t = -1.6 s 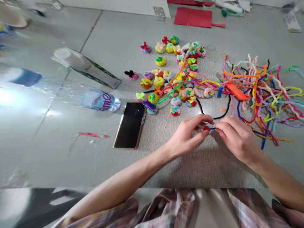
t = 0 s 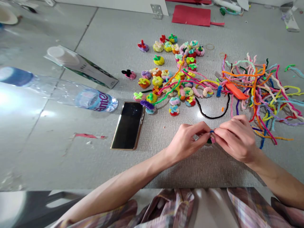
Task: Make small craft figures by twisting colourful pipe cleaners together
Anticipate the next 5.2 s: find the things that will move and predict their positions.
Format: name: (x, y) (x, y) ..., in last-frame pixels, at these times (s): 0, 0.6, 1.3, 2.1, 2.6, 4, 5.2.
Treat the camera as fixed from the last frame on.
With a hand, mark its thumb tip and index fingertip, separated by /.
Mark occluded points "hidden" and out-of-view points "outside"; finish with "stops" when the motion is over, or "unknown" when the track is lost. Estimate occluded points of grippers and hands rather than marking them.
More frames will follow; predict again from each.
multicoloured pipe cleaner figure with blue stem: (211, 137) (211, 137) (210, 137) (209, 133) (211, 131) (210, 124) (207, 126)
left hand: (207, 134)/(210, 138) (210, 133)/(211, 137) (211, 134)/(210, 138) (209, 128)/(209, 133) (210, 128)/(210, 132) (210, 129)/(207, 132) (210, 128)/(207, 124)
right hand: (215, 132)/(215, 136) (216, 130)/(215, 133) (215, 131)/(213, 137) (215, 131)/(210, 134) (217, 128)/(212, 131) (214, 130)/(207, 128) (212, 131)/(212, 133)

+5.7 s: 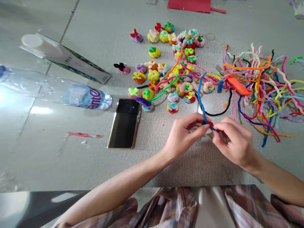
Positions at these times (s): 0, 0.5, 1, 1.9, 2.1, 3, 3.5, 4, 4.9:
multicoloured pipe cleaner figure with blue stem: (209, 125) (209, 128) (208, 127) (204, 130) (204, 129) (206, 129) (210, 129) stops
left hand: (211, 126)/(210, 126) (214, 125)/(209, 127) (217, 133)/(212, 127) (203, 131)/(211, 131) (203, 133)/(211, 132) (204, 127)/(212, 123) (206, 129)/(214, 125) (206, 133)/(215, 130) (212, 133)/(217, 128)
right hand: (217, 130)/(212, 132) (214, 133)/(208, 136) (216, 128)/(215, 132) (212, 130)/(210, 137) (212, 129)/(210, 137) (209, 133)/(212, 138) (212, 130)/(214, 135) (216, 131)/(212, 137) (216, 128)/(214, 132)

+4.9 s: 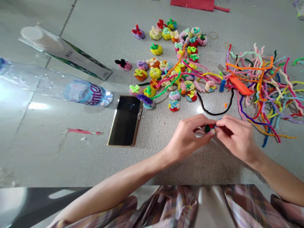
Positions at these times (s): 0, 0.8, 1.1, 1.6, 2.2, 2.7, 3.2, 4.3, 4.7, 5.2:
left hand: (213, 132)/(218, 127) (214, 132)/(212, 130) (213, 132)/(215, 135) (214, 132)/(215, 132) (209, 126)/(210, 130) (208, 124)/(209, 129) (209, 125)/(209, 124) (208, 127)/(211, 129) (205, 127)/(210, 128) (205, 126)/(210, 126)
right hand: (217, 127)/(216, 132) (216, 125)/(215, 124) (217, 127)/(214, 131) (219, 126)/(216, 132) (217, 129)/(218, 138) (216, 135)/(216, 145) (217, 128)/(215, 134) (218, 126)/(217, 131) (216, 127)/(213, 131) (219, 126)/(216, 127)

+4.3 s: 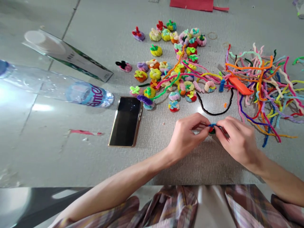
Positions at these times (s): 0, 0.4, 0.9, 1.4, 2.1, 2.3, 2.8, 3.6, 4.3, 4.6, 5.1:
left hand: (207, 127)/(211, 129) (205, 127)/(210, 128) (205, 126)/(210, 126) (205, 130)/(212, 130) (207, 125)/(208, 125) (207, 126)/(212, 124) (212, 125)/(212, 133) (215, 130)/(215, 135) (213, 126)/(212, 131) stops
right hand: (217, 126)/(217, 131) (216, 127)/(213, 131) (219, 126)/(215, 127) (221, 128)/(214, 130) (217, 121)/(215, 125) (218, 122)/(214, 126) (221, 124)/(216, 126) (216, 124)/(216, 130) (220, 123)/(215, 127) (219, 124)/(213, 126) (218, 127)/(212, 131)

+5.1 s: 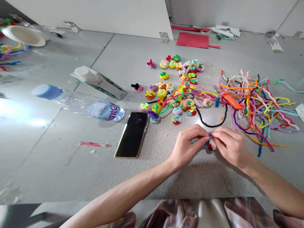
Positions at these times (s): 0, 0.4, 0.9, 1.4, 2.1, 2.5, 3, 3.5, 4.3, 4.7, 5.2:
left hand: (210, 136)/(210, 141) (208, 136)/(208, 140) (208, 136)/(209, 137) (208, 136)/(208, 138) (210, 133)/(208, 136) (214, 138)/(211, 133) (214, 138)/(211, 139) (215, 140)/(212, 142) (217, 143)/(214, 147) (216, 144)/(213, 147) (212, 142)/(213, 147)
right hand: (215, 137)/(209, 141) (214, 139)/(210, 143) (212, 140)/(210, 143) (214, 136)/(211, 141) (215, 135)/(212, 139) (215, 134)/(212, 137) (215, 134)/(212, 135) (215, 136)/(212, 140) (218, 141)/(217, 145) (218, 142)/(219, 147) (217, 139)/(216, 149)

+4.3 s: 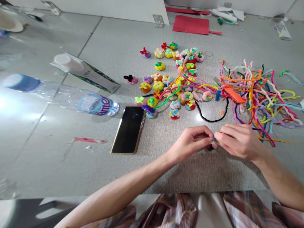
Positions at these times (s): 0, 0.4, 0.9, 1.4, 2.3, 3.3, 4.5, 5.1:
multicoloured pipe cleaner figure with blue stem: (211, 144) (212, 145) (210, 142) (210, 139) (208, 137) (207, 135) (211, 125) (213, 138)
left hand: (217, 139)/(214, 143) (217, 140)/(213, 143) (212, 138)/(212, 143) (211, 134)/(211, 138) (205, 132)/(207, 139) (204, 136)/(205, 139) (207, 128)/(204, 134) (207, 139)/(206, 144)
right hand: (218, 137)/(217, 141) (218, 138)/(219, 143) (217, 135)/(216, 145) (213, 133)/(215, 137) (212, 135)/(211, 142) (212, 133)/(209, 136) (211, 133)/(208, 138) (212, 131)/(214, 134)

